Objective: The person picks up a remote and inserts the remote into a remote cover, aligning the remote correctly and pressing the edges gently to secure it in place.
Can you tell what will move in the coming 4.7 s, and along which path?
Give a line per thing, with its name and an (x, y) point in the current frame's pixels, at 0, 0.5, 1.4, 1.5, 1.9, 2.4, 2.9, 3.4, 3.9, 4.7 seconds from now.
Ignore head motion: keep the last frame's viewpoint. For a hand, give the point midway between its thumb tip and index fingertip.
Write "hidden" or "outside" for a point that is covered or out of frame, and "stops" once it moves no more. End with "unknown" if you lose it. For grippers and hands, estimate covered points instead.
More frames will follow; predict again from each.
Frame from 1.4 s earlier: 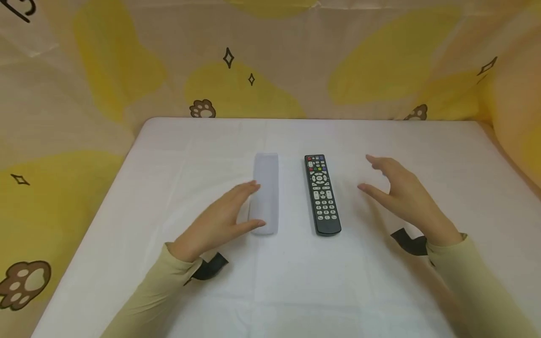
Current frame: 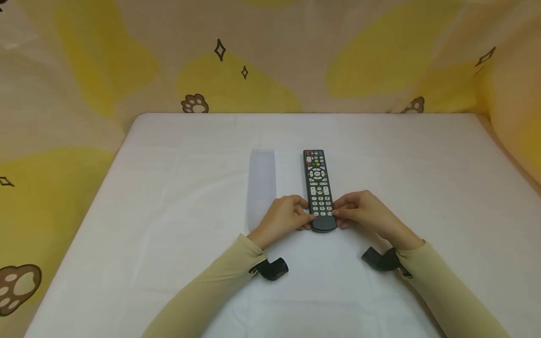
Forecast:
black remote control: (320, 190) (319, 190) (324, 172) (323, 172) (331, 173) (332, 176) (331, 176) (331, 175) (333, 181) (324, 184)
left hand: (309, 213) (310, 213) (313, 204) (314, 205) (317, 206) (321, 214) (325, 215) (325, 213) (331, 219) (325, 216)
right hand: (331, 212) (331, 212) (331, 199) stops

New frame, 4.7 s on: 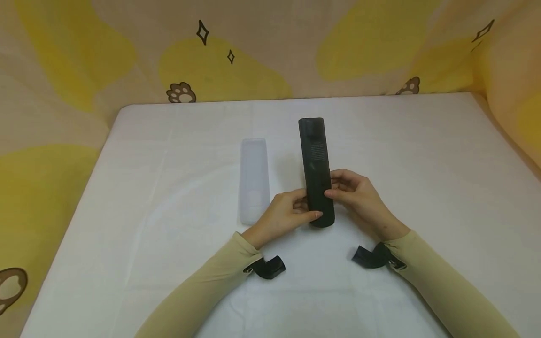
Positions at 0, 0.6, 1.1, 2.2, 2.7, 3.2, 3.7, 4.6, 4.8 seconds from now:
left hand: (317, 205) (310, 200) (308, 199) (309, 200) (307, 196) (307, 197) (307, 197) (304, 192) (304, 192)

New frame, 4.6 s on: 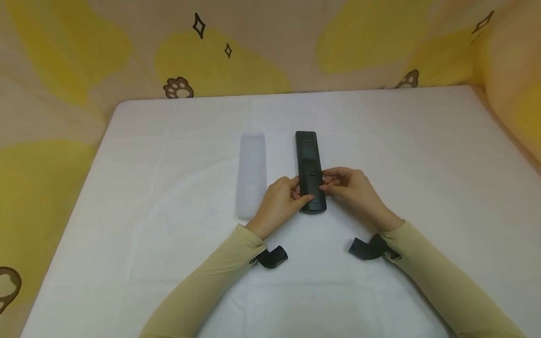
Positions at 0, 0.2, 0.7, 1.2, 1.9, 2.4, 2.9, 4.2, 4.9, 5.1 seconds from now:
translucent silicone remote cover: (251, 175) (251, 175) (251, 175) (251, 175) (249, 176) (255, 177) (258, 178) (260, 184) stops
left hand: (303, 187) (303, 187) (301, 185) (268, 174) (231, 187) (240, 189) (245, 190) (252, 185) (243, 180) (242, 180)
right hand: (320, 182) (320, 181) (319, 180) (296, 172) (263, 182) (264, 181) (264, 180) (253, 187) (264, 181) (265, 181)

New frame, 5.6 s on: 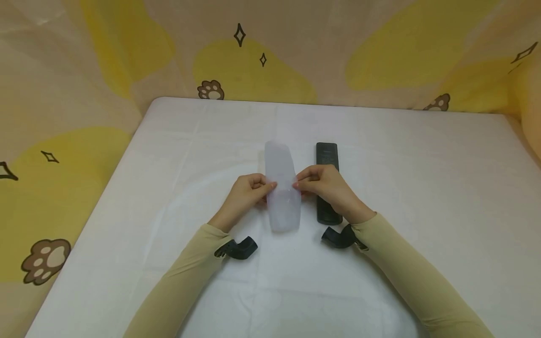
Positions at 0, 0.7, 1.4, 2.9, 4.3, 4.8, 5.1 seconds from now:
right hand: (292, 184) (295, 185) (308, 183) (333, 187) (326, 192) (321, 186) (321, 190)

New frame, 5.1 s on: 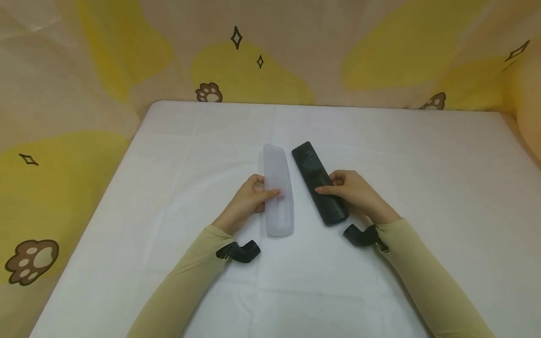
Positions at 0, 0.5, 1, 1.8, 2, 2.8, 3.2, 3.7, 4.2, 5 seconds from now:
black remote control: (320, 183) (319, 179) (317, 175) (310, 184) (308, 188) (305, 193) (305, 194) (305, 196) (304, 198) (303, 201)
translucent silicone remote cover: (278, 190) (275, 189) (259, 165) (249, 160) (248, 159) (246, 157) (246, 157) (245, 156) (245, 155) (249, 152)
left hand: (271, 189) (267, 183) (250, 164) (248, 162) (248, 162) (249, 161) (248, 161) (249, 160) (249, 160) (254, 164)
right hand: (319, 190) (318, 188) (317, 179) (310, 187) (308, 191) (305, 195) (304, 196) (304, 198) (303, 200) (302, 204)

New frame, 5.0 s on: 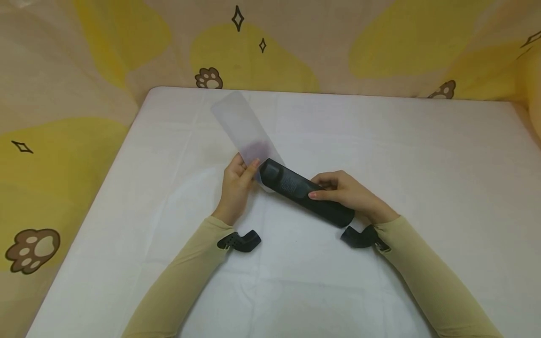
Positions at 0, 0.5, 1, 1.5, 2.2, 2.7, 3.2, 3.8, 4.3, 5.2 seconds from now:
black remote control: (306, 192) (306, 186) (302, 188) (299, 189) (295, 188) (293, 188) (292, 188) (291, 187) (287, 190) (288, 195)
left hand: (255, 155) (254, 156) (262, 159) (263, 158) (267, 158) (267, 159) (268, 159) (272, 161) (260, 153) (261, 153)
right hand: (305, 196) (305, 189) (301, 191) (299, 192) (296, 191) (294, 191) (293, 190) (292, 190) (288, 194) (289, 194)

